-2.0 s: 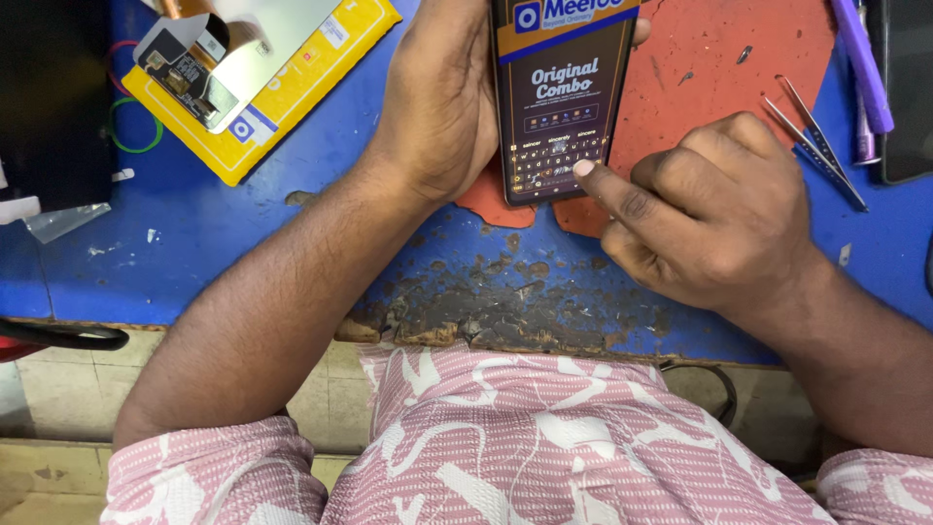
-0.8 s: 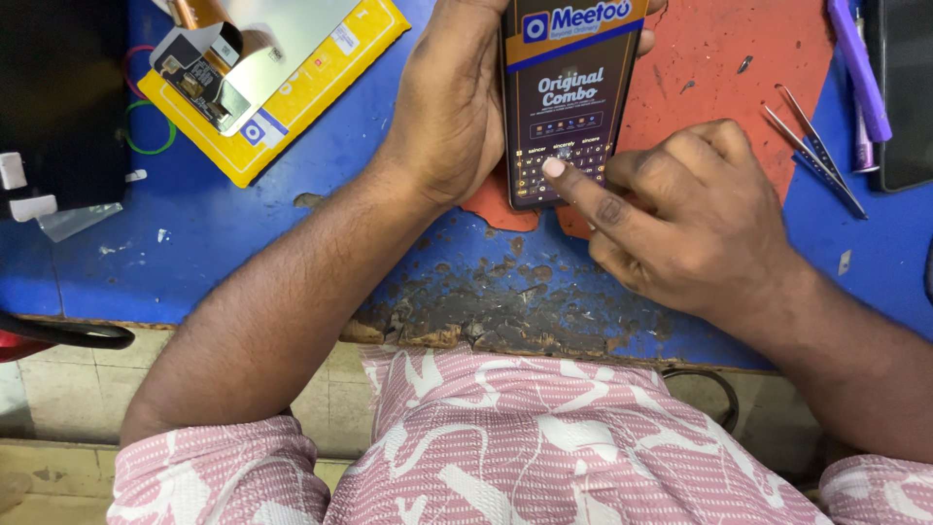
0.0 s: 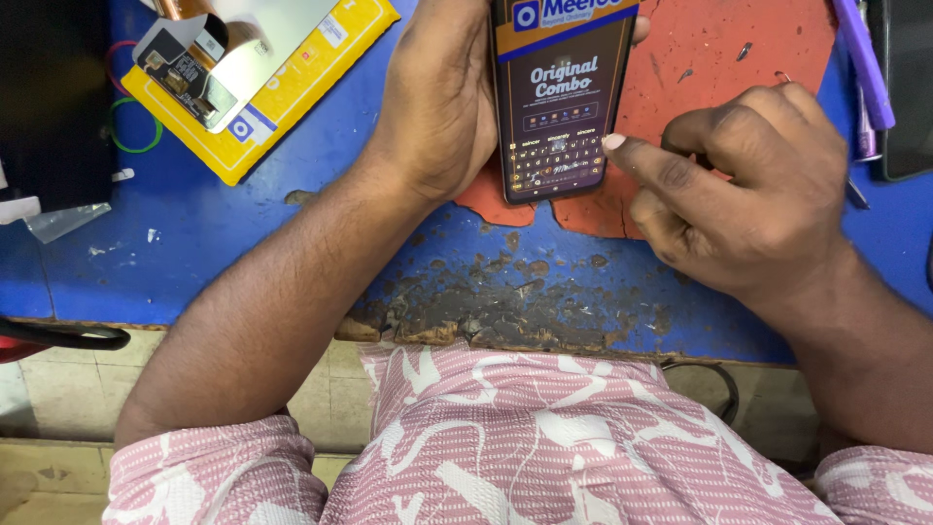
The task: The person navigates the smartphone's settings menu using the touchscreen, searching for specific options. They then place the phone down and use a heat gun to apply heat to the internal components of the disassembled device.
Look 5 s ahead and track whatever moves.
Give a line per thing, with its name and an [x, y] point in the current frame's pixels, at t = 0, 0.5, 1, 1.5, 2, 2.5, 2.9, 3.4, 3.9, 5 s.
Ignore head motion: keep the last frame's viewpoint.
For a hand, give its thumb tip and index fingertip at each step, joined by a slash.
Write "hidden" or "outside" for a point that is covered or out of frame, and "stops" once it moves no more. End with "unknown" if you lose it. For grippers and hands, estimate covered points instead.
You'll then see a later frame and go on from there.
left hand: outside outside outside outside outside outside [546, 5]/outside [562, 12]/outside [551, 73]/outside outside
right hand: [663, 163]/[623, 148] [645, 184]/[618, 174] [622, 198]/[605, 188] [623, 188]/[616, 185] [630, 185]/[610, 173] [655, 163]/[600, 149] [660, 171]/[603, 152] [653, 175]/[602, 160] [657, 178]/[611, 163] [631, 202]/[623, 191]

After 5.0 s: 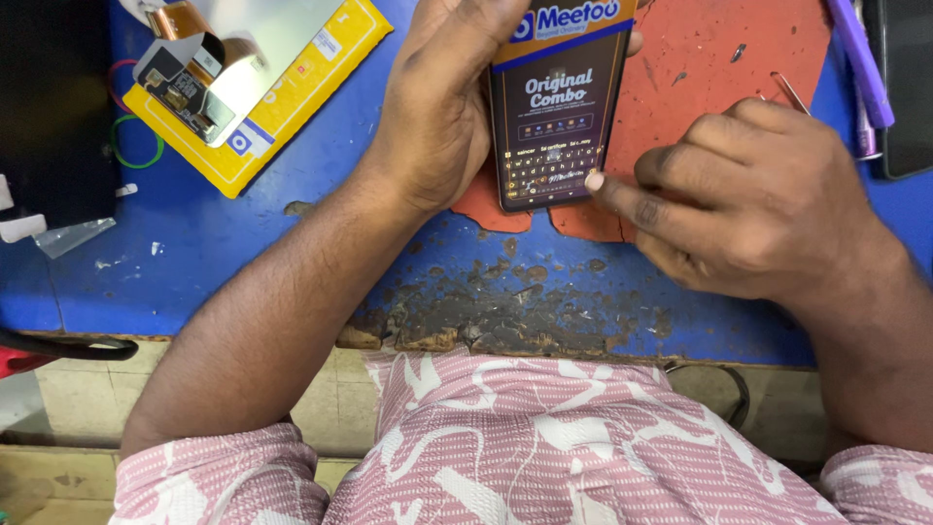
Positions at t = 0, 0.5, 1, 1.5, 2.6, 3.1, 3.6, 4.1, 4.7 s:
right hand: [625, 204]/[616, 192] [622, 197]/[620, 188] [626, 207]/[611, 188] [615, 197]/[619, 191] [619, 198]/[611, 188] [622, 201]/[612, 190] [626, 209]/[605, 194] [593, 231]/[560, 202] [565, 242]/[523, 214]

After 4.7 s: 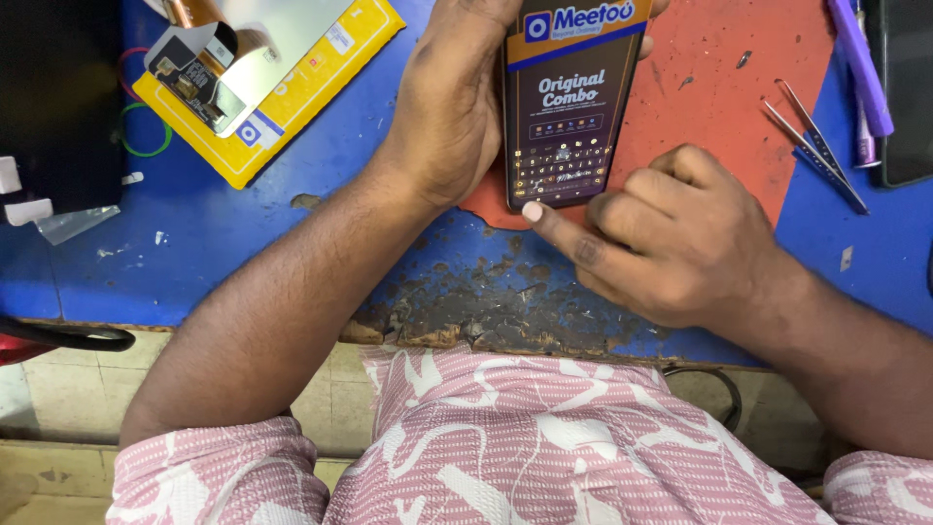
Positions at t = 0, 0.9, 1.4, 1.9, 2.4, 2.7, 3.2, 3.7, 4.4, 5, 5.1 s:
left hand: outside outside outside outside outside/[588, 1] outside/[589, 0] outside/[602, 11] outside outside outside outside
right hand: [573, 241]/[533, 212] [606, 221]/[596, 182] [664, 155]/[649, 92] [661, 151]/[706, 24] [662, 149]/[701, 33] [659, 148]/[696, 31] [651, 145]/[689, 32] [688, 144]/[701, 55] [617, 158]/[616, 71] [645, 155]/[625, 114] [641, 172]/[607, 143]

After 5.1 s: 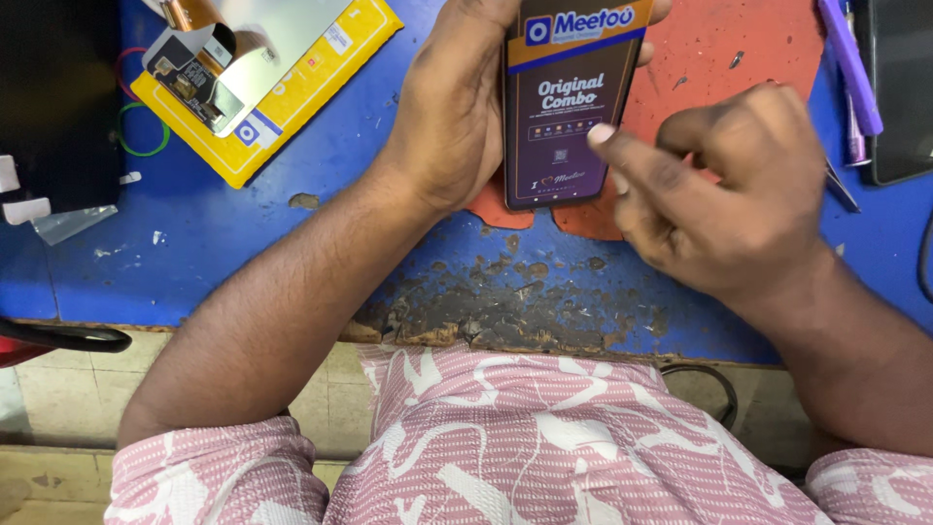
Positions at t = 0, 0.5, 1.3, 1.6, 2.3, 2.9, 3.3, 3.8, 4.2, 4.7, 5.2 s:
right hand: [640, 172]/[608, 143] [589, 206]/[556, 189] [576, 216]/[546, 192] [585, 226]/[556, 197] [576, 222]/[551, 194] [566, 222]/[527, 186] [598, 203]/[572, 184] [632, 193]/[593, 166] [633, 192]/[589, 182] [631, 193]/[590, 183] [626, 210]/[607, 188]

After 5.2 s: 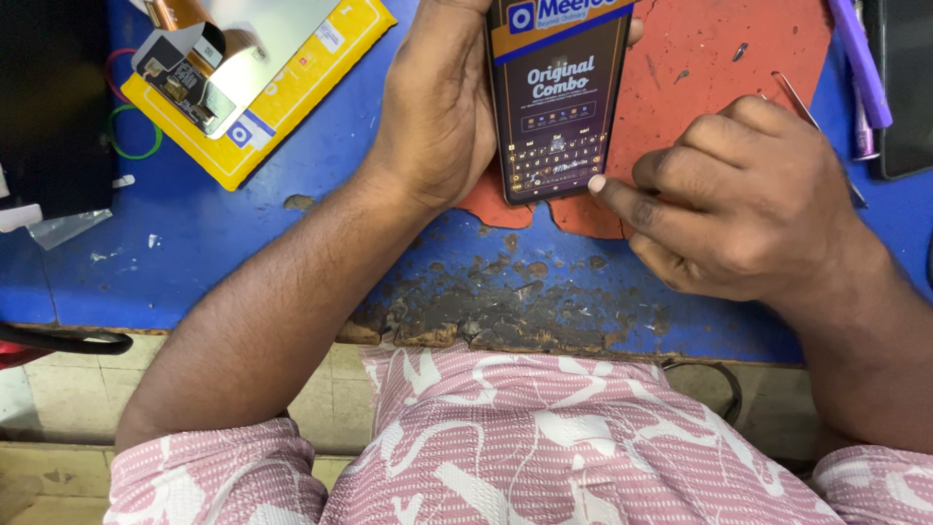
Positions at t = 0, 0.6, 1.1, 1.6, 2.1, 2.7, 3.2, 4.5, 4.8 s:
right hand: [628, 208]/[608, 186] [626, 197]/[610, 184] [638, 195]/[617, 182] [643, 195]/[617, 176] [632, 194]/[618, 180] stops

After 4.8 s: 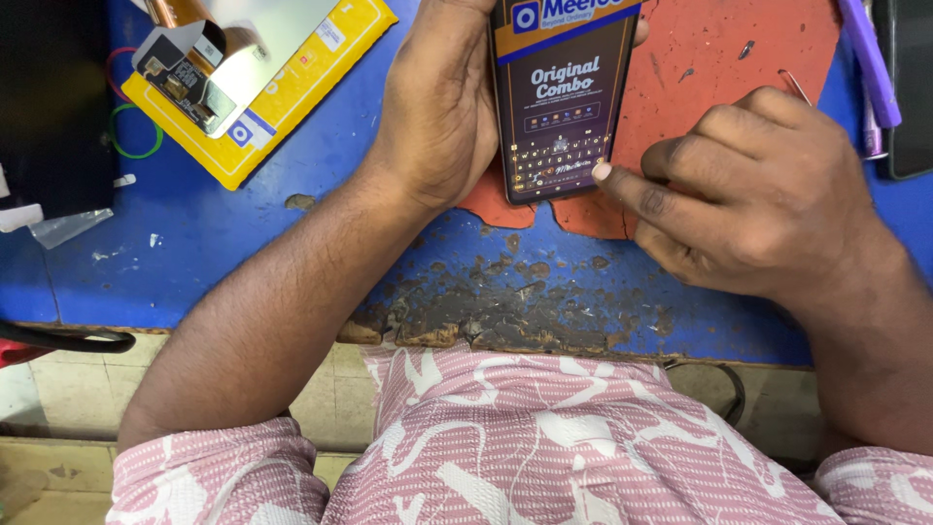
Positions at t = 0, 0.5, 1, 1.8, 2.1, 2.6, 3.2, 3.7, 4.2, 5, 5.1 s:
smartphone with Meetoo screen film: [564, 76] [565, 75] [567, 76] [572, 82] [579, 82] [580, 85] [591, 94] [588, 94] [581, 89] stops
left hand: outside outside outside outside outside outside outside/[632, 11] outside/[626, 12] outside/[613, 6] stops
right hand: [632, 197]/[616, 180] [585, 224]/[556, 198] [571, 217]/[524, 187] [634, 170]/[584, 147] [651, 160]/[603, 139] [670, 150]/[618, 128] [664, 139]/[628, 110] [670, 135]/[628, 113] [684, 152]/[621, 125] [668, 156]/[615, 138] [672, 159]/[615, 135]

